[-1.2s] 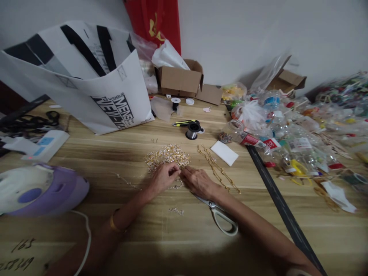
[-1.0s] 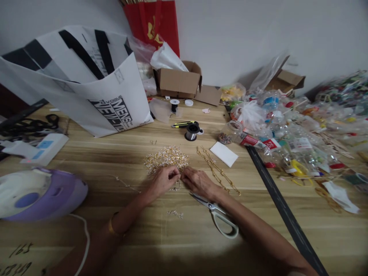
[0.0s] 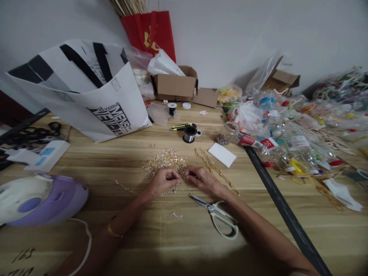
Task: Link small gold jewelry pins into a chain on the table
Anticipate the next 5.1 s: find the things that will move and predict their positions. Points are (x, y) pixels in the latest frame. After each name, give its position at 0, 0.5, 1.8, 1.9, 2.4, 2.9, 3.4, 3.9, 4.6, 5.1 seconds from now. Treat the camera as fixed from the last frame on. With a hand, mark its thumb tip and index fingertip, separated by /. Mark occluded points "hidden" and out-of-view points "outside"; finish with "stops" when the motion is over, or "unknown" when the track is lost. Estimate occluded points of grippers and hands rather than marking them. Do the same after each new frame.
left hand: (181, 183)/(179, 181) (185, 185)/(180, 183) (179, 183)/(177, 183) (181, 184)/(179, 185) (187, 187)/(183, 188) (186, 185)/(182, 186) stops
right hand: (188, 178)/(188, 180) (189, 180)/(185, 178) (189, 186)/(188, 189) (189, 185)/(187, 188) (193, 180)/(192, 183) (189, 185)/(184, 185) (186, 184)/(184, 183) (188, 179)/(185, 181) (187, 179)/(186, 183) (187, 181)/(185, 184)

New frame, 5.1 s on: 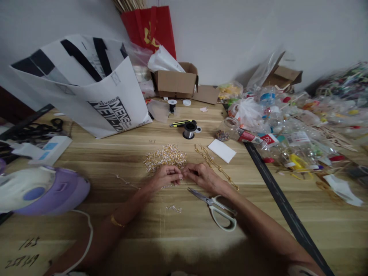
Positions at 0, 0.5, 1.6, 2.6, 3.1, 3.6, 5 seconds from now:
short chain of linked gold pins: (175, 184) (177, 184) (179, 183) (179, 181) (180, 181) (182, 179) (179, 182)

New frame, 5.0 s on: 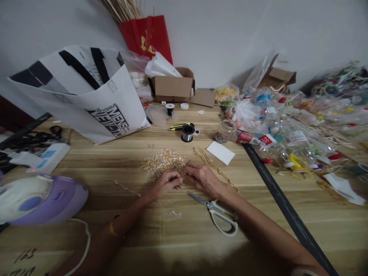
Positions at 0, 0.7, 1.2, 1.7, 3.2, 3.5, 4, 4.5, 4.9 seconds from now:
short chain of linked gold pins: (178, 186) (178, 185) (178, 184) (179, 181) (178, 180) stops
left hand: (185, 179)/(181, 186) (183, 177)/(180, 184) (182, 179)/(181, 181) (182, 179)/(180, 179) (181, 174)/(180, 175) (181, 174)/(179, 176) (183, 176)/(181, 176) (179, 172)/(178, 176) (178, 171)/(176, 175)
right hand: (185, 177)/(183, 179) (184, 179)/(182, 181) (184, 183)/(183, 183) (183, 176)/(183, 179) (182, 175)/(183, 176) (183, 170)/(184, 173) stops

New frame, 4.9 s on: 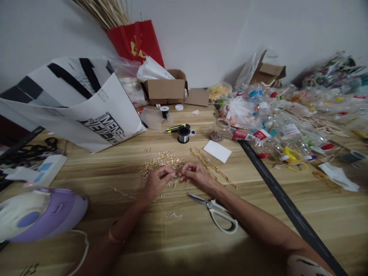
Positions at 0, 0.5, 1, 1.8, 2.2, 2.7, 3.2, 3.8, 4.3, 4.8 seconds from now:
left hand: (175, 174)/(174, 178) (172, 170)/(172, 172) (173, 170)/(172, 173) (178, 175)/(175, 178) (176, 173)/(177, 173) (181, 180)/(179, 184) (182, 181)/(181, 180) (182, 184)/(181, 183) (183, 182)/(182, 183) (182, 181)/(181, 185)
right hand: (181, 172)/(183, 174) (180, 175)/(183, 176) (181, 175)/(184, 176) (176, 180)/(175, 180) (177, 176)/(178, 178) (179, 175)/(180, 177) (180, 172)/(180, 175) (179, 171)/(180, 174) (179, 172)/(179, 175) (178, 173)/(179, 177)

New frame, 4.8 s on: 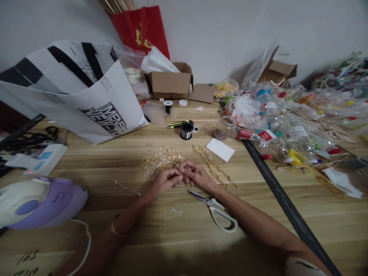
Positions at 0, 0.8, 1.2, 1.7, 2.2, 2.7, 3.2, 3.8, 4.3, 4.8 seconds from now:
left hand: (184, 178)/(182, 182) (183, 177)/(180, 177) (182, 175)/(179, 176) (182, 175)/(179, 176) (181, 173)/(178, 176) (181, 175)/(180, 175) (180, 173)/(179, 174) (178, 178)/(179, 181) (179, 176)/(180, 179) (179, 177)/(181, 178)
right hand: (181, 169)/(181, 173) (181, 170)/(181, 172) (182, 169)/(181, 169) (183, 175)/(183, 178) (184, 175)/(185, 178) (185, 172)/(185, 175) (185, 174)/(184, 176) (182, 180)/(180, 180) (183, 178)/(182, 178) (183, 173)/(183, 177)

